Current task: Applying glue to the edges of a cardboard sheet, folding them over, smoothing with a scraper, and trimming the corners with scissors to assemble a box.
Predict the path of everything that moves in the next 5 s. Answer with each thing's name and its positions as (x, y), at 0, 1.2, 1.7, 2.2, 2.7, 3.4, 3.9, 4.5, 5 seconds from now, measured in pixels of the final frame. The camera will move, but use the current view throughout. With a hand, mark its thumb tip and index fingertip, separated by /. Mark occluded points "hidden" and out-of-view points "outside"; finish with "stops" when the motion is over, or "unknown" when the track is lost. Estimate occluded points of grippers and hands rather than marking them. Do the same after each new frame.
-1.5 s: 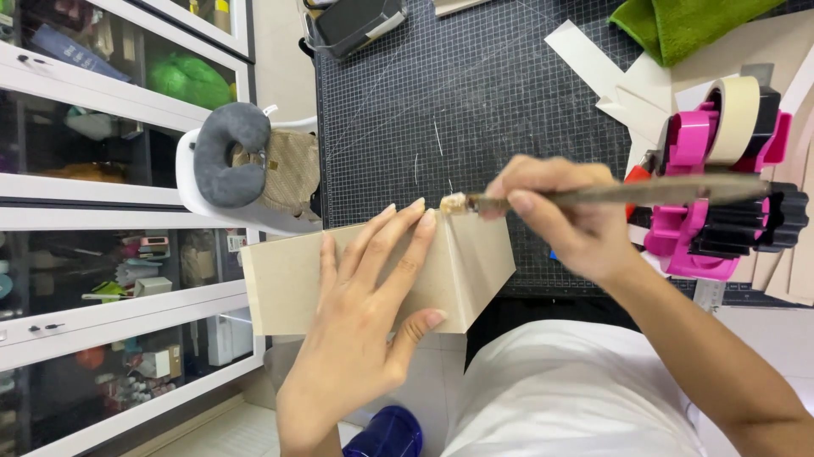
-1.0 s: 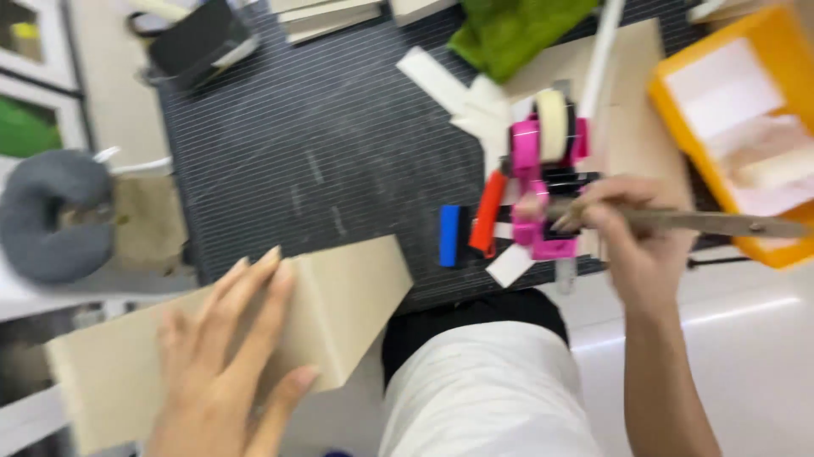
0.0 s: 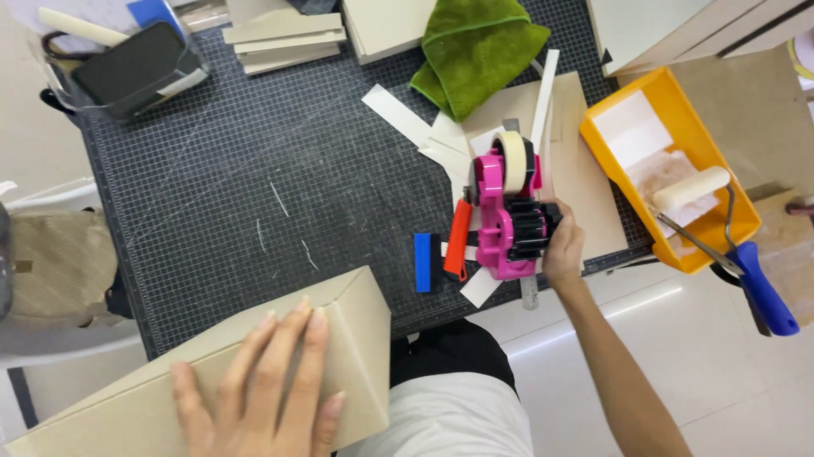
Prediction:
beige cardboard box: (229, 381) (157, 403) (170, 371) (177, 358) (179, 358) (182, 360) (186, 358) (168, 361) (174, 365)
piece of masking tape: hidden (467, 256) (350, 330) (348, 330) (347, 330) (341, 331) (348, 328) (334, 336) (318, 328)
left hand: (343, 393)/(316, 314) (282, 368)/(297, 317) (289, 353)/(301, 336) (303, 330)/(302, 323) (301, 331)/(305, 320) (305, 333)/(307, 320) (309, 334)/(306, 321) (277, 347)/(280, 343) (284, 352)/(306, 318)
right hand: (565, 217)/(540, 204) (479, 261)/(481, 263) (358, 319)/(366, 326) (349, 317)/(356, 329) (349, 316)/(356, 329) (345, 319)/(351, 329) (350, 351)/(355, 321) (319, 309)/(343, 315) (320, 298)/(311, 302)

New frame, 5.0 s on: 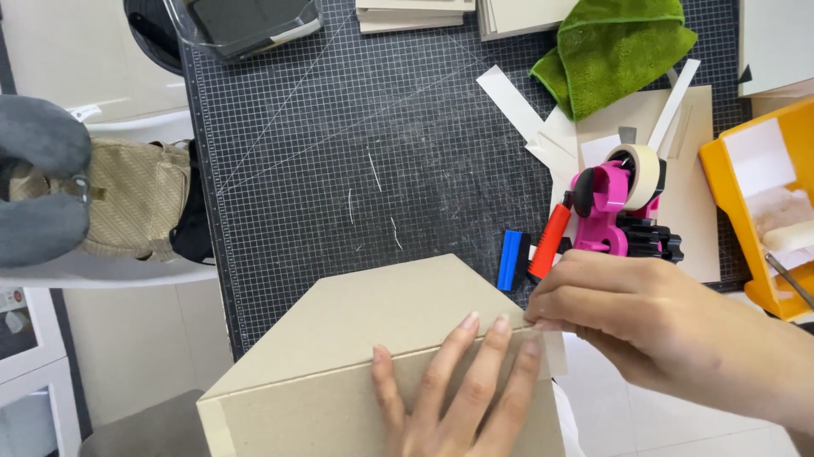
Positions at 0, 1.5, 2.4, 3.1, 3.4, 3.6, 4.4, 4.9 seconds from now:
beige cardboard box: (385, 362) (432, 361) (466, 342) (493, 349) (512, 359) (507, 355) (425, 387) (377, 405)
pink tape dispenser with black wheel: (619, 209) (619, 209) (619, 209) (619, 209) (619, 209) (625, 222) (612, 225) (612, 225)
piece of masking tape: (549, 353) (533, 350) (530, 341) (530, 348) (545, 353) (541, 353) (536, 352) (523, 355)
left hand: (511, 371)/(534, 339) (537, 364)/(541, 318) (533, 371)/(539, 321) (550, 380)/(537, 321) (549, 384)/(526, 322) (540, 384)/(517, 322) outside/(522, 372) (550, 444)/(527, 409)
right hand: (555, 321)/(532, 321) (546, 336)/(561, 379) (541, 313)/(510, 310) (542, 296)/(509, 308) (686, 270)/(666, 252) (707, 254)/(680, 229) (665, 241)/(660, 255) (650, 254)/(659, 263)

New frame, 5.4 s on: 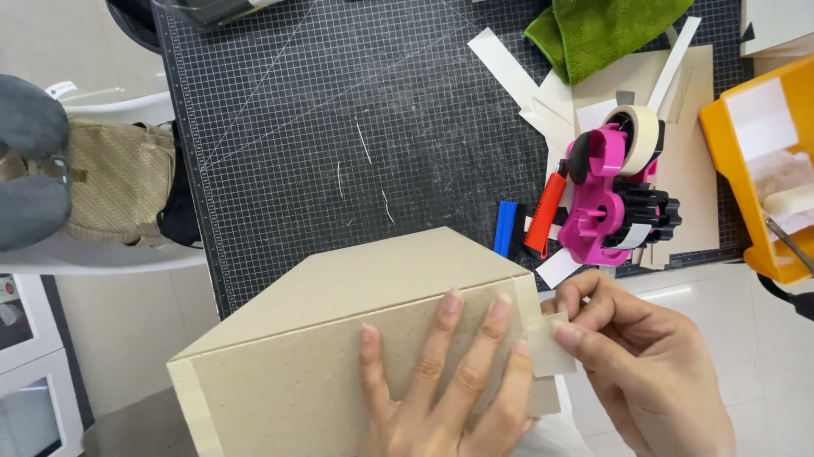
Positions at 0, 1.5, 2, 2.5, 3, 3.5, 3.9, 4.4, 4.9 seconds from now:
beige cardboard box: (366, 349) (367, 344) (367, 343) (365, 344) (370, 345) (370, 346) (377, 344) (395, 343) (394, 334)
piece of masking tape: (527, 298) (525, 296) (525, 296) (525, 295) (527, 293) (527, 293) (530, 292) (536, 291) (507, 295)
piece of masking tape: (549, 345) (547, 348) (543, 348) (545, 343) (544, 343) (543, 340) (550, 336) (564, 340) (527, 341)
left hand: (547, 380)/(521, 353) (546, 403)/(527, 327) (520, 371)/(526, 326) (515, 351)/(525, 329) (517, 351)/(528, 329) (520, 356)/(530, 332) (507, 354)/(521, 369) (527, 347)/(546, 336) (512, 396)/(516, 354)
right hand: (560, 331)/(582, 351) (552, 331)/(572, 347) (546, 339)/(560, 344) (567, 325)/(558, 301) (550, 355)/(571, 381) (535, 375)/(569, 339) (544, 332)/(515, 283) (566, 250)/(531, 258) (547, 322)/(538, 361)

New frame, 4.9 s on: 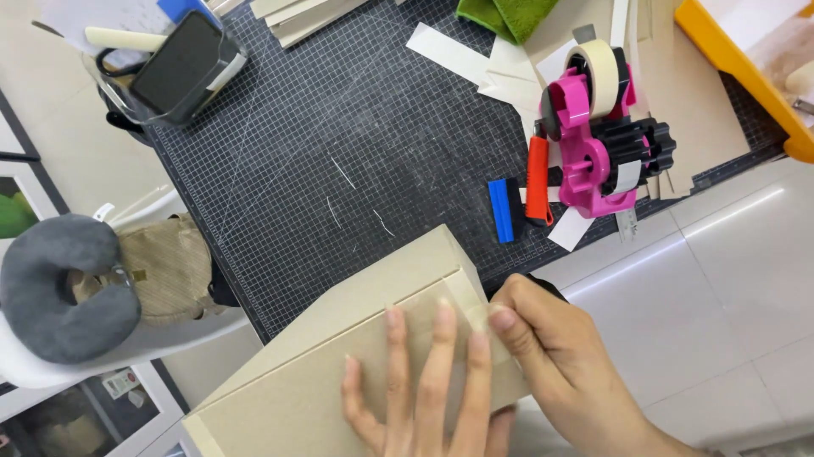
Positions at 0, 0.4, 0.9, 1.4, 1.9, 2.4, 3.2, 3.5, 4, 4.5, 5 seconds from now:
beige cardboard box: (362, 355) (355, 359) (362, 355) (371, 352) (388, 343) (360, 345) (351, 391) (344, 392) (343, 394) (338, 398) (351, 393)
piece of masking tape: (463, 289) (465, 288) (458, 297) (440, 308) (451, 298) (414, 278) (477, 289) (470, 289) (472, 293) (468, 300) (481, 292)
piece of masking tape: (488, 330) (485, 329) (483, 330) (479, 334) (481, 326) (441, 320) (497, 335) (490, 334) (490, 337) (486, 344) (499, 333)
piece of masking tape: (627, 176) (627, 176) (627, 176) (627, 176) (627, 176) (634, 171) (553, 369) (558, 356) (554, 361) (552, 364) (547, 365)
left hand: (488, 386)/(484, 344) (505, 405)/(480, 351) (485, 358)/(447, 328) (470, 367)/(432, 327) (492, 358)/(462, 302) (447, 376)/(423, 338) (536, 426)/(537, 360) (520, 417)/(522, 344) (529, 425)/(523, 346) (515, 442)/(522, 349) (514, 411)/(523, 387)
right hand: (499, 308)/(508, 346) (497, 307)/(507, 346) (496, 310)/(505, 330) (485, 301)/(487, 308) (500, 315)/(484, 304) (652, 175)/(661, 164) (551, 374)/(557, 378) (551, 357)/(555, 361) (545, 364)/(551, 366) (541, 368)/(551, 370) (530, 353)/(523, 338)

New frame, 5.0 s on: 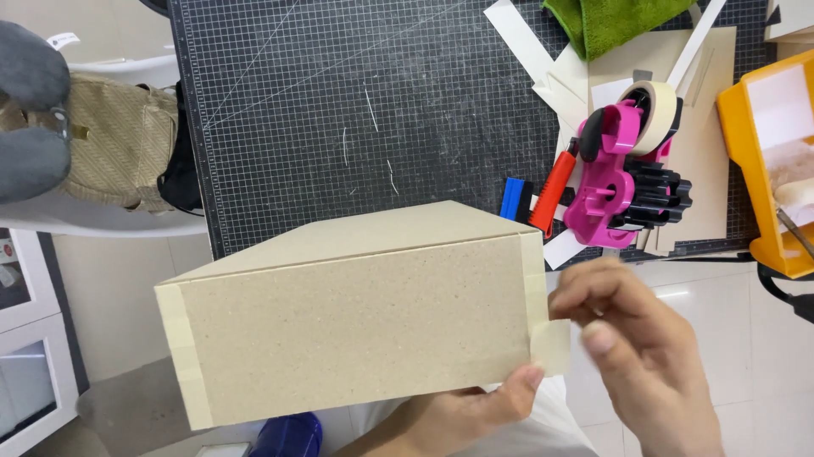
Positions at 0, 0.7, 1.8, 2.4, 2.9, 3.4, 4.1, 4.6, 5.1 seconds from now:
beige cardboard box: (356, 315) (357, 308) (367, 306) (386, 293) (396, 293) (398, 288) (414, 285) (393, 278) (341, 298)
piece of masking tape: (532, 253) (535, 244) (537, 240) (514, 241) (504, 244) (498, 242) (474, 238) (460, 232) (471, 231)
piece of masking tape: (537, 298) (539, 286) (544, 284) (525, 285) (512, 287) (507, 284) (482, 281) (467, 278) (482, 279)
piece of masking tape: (549, 348) (551, 337) (569, 322) (618, 329) (613, 334) (603, 325) (615, 324) (531, 326) (507, 330)
left hand: (535, 374)/(542, 356) (539, 362)/(551, 329) (537, 351)/(554, 313) (540, 341)/(530, 292) (524, 343)/(522, 297) (527, 341)/(522, 295) (508, 339)/(492, 287) (488, 335)/(475, 292) (448, 347)/(454, 371)
right hand: (582, 320)/(563, 308) (549, 319)/(567, 335) (545, 339)/(562, 309) (604, 328)/(584, 368) (566, 319)/(571, 369) (563, 316)/(554, 344) (544, 287)/(540, 320) (541, 280)/(525, 294) (493, 211)/(530, 195)

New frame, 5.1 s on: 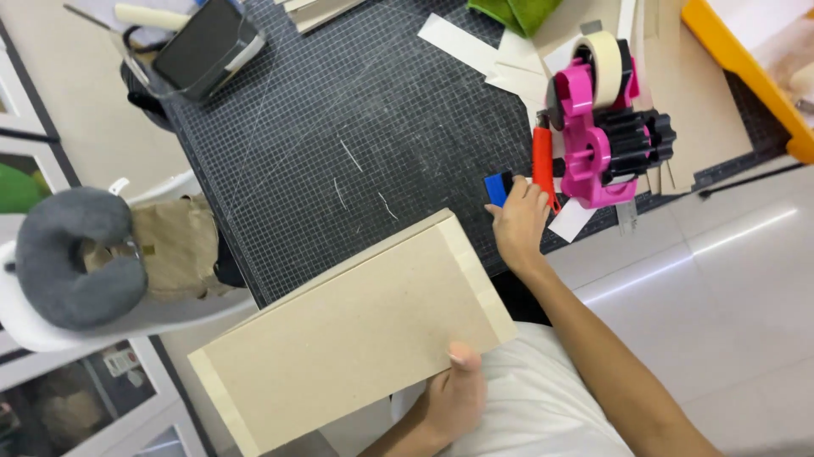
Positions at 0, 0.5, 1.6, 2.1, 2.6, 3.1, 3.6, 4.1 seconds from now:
beige cardboard box: (354, 330) (353, 341) (345, 335) (354, 337) (346, 338) (346, 335) (355, 323) (385, 301)
blue and black scraper: (499, 188) (591, 242) (499, 339) (449, 255) (486, 287) (506, 331) (519, 174) (537, 303)
piece of masking tape: (454, 236) (472, 235) (467, 227) (465, 230) (464, 232) (467, 232) (450, 237) (428, 255)
piece of masking tape: (478, 277) (490, 274) (485, 267) (481, 268) (477, 269) (485, 269) (470, 280) (449, 291)
piece of masking tape: (501, 320) (507, 320) (500, 315) (510, 318) (501, 329) (496, 327) (491, 325) (472, 332)
left hand: (458, 349)/(480, 370) (469, 320)/(467, 272) (461, 313)/(458, 265) (473, 316)/(489, 273) (464, 317)/(451, 271) (466, 317)/(459, 270) (453, 326)/(444, 293) (461, 327)/(433, 283)
right hand: (489, 206)/(518, 180) (570, 231)/(561, 209) (493, 333)/(489, 300) (474, 246)/(452, 225) (495, 278)/(462, 244) (520, 303)/(486, 281) (497, 191)/(491, 149) (542, 291)/(525, 292)

